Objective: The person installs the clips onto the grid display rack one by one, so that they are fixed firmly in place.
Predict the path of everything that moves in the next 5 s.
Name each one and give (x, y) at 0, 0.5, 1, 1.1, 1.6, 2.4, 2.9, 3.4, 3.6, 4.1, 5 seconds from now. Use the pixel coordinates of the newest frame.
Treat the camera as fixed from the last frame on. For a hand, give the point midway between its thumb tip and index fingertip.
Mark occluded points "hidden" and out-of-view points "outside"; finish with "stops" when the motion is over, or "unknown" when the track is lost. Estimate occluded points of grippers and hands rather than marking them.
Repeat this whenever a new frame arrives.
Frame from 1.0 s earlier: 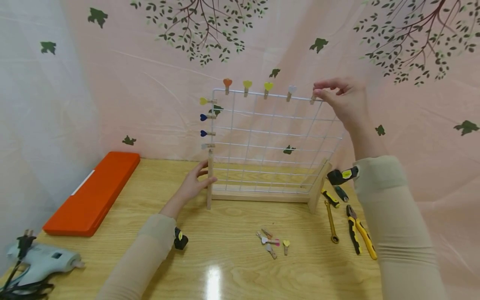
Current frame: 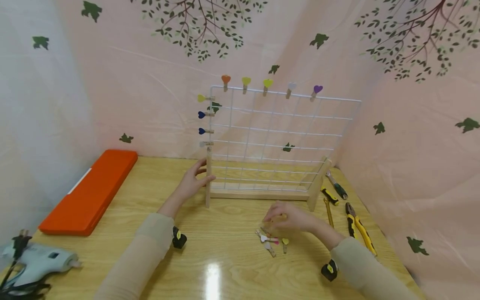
orange heart clip: (265, 231) (267, 230) (272, 208) (278, 199) (331, 113) (334, 95) stops
white heart clip: (262, 237) (262, 237) (262, 237) (262, 237) (262, 237) (262, 237) (262, 237) (262, 237) (262, 237) (260, 236) (272, 199)
right hand: (268, 224) (266, 232) (273, 208) (279, 197) (335, 109) (334, 89) (329, 108) (279, 193) (268, 216) (261, 236) (272, 201)

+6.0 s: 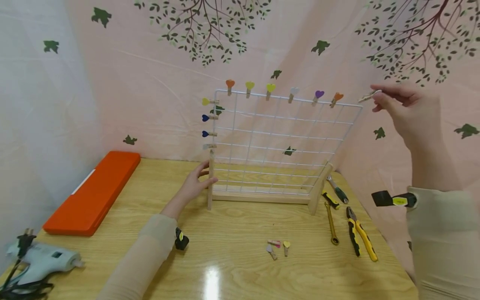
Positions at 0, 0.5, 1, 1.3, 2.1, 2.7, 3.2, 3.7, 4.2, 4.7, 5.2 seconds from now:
white heart clip: (368, 96) (368, 96) (362, 96) (356, 102) stops
pink heart clip: (275, 243) (275, 243) (275, 243) (275, 243) (275, 243) (275, 243) (274, 241) (281, 220) (313, 171) (356, 133) (359, 119)
right hand: (374, 94) (373, 91) (367, 90) (359, 96) (330, 139) (279, 231) (274, 243) (279, 222) (314, 170) (361, 132) (364, 116)

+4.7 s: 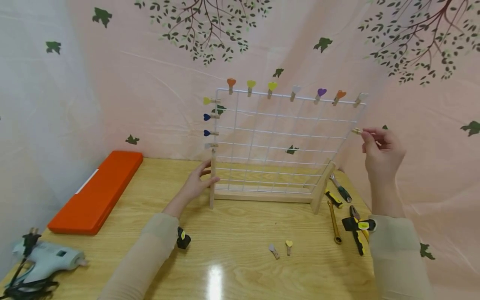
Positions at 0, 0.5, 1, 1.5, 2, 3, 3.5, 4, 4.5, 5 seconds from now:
pink heart clip: (359, 132) (363, 117) stops
yellow heart clip: (289, 247) (289, 247) (289, 247) (289, 247) (289, 247) (286, 243) (294, 224) (345, 153) (359, 138) (352, 134)
right hand: (365, 131) (368, 114) (366, 120) (306, 180) (285, 237) (288, 241) (294, 224) (350, 156) (365, 137) (357, 133)

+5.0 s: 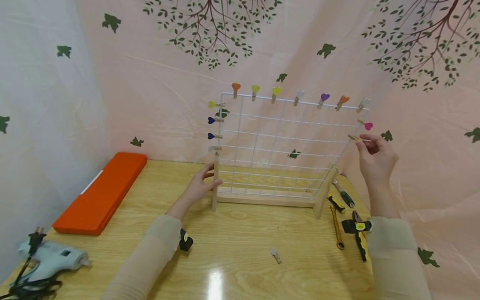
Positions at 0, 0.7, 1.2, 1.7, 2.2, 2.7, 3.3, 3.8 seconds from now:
pale gray heart clip: (275, 255) (275, 255) (275, 255) (276, 253) (283, 249) (300, 205) (348, 164) (345, 155)
right hand: (360, 138) (320, 175) (283, 233) (274, 252) (281, 247) (300, 207) (352, 164) (350, 155)

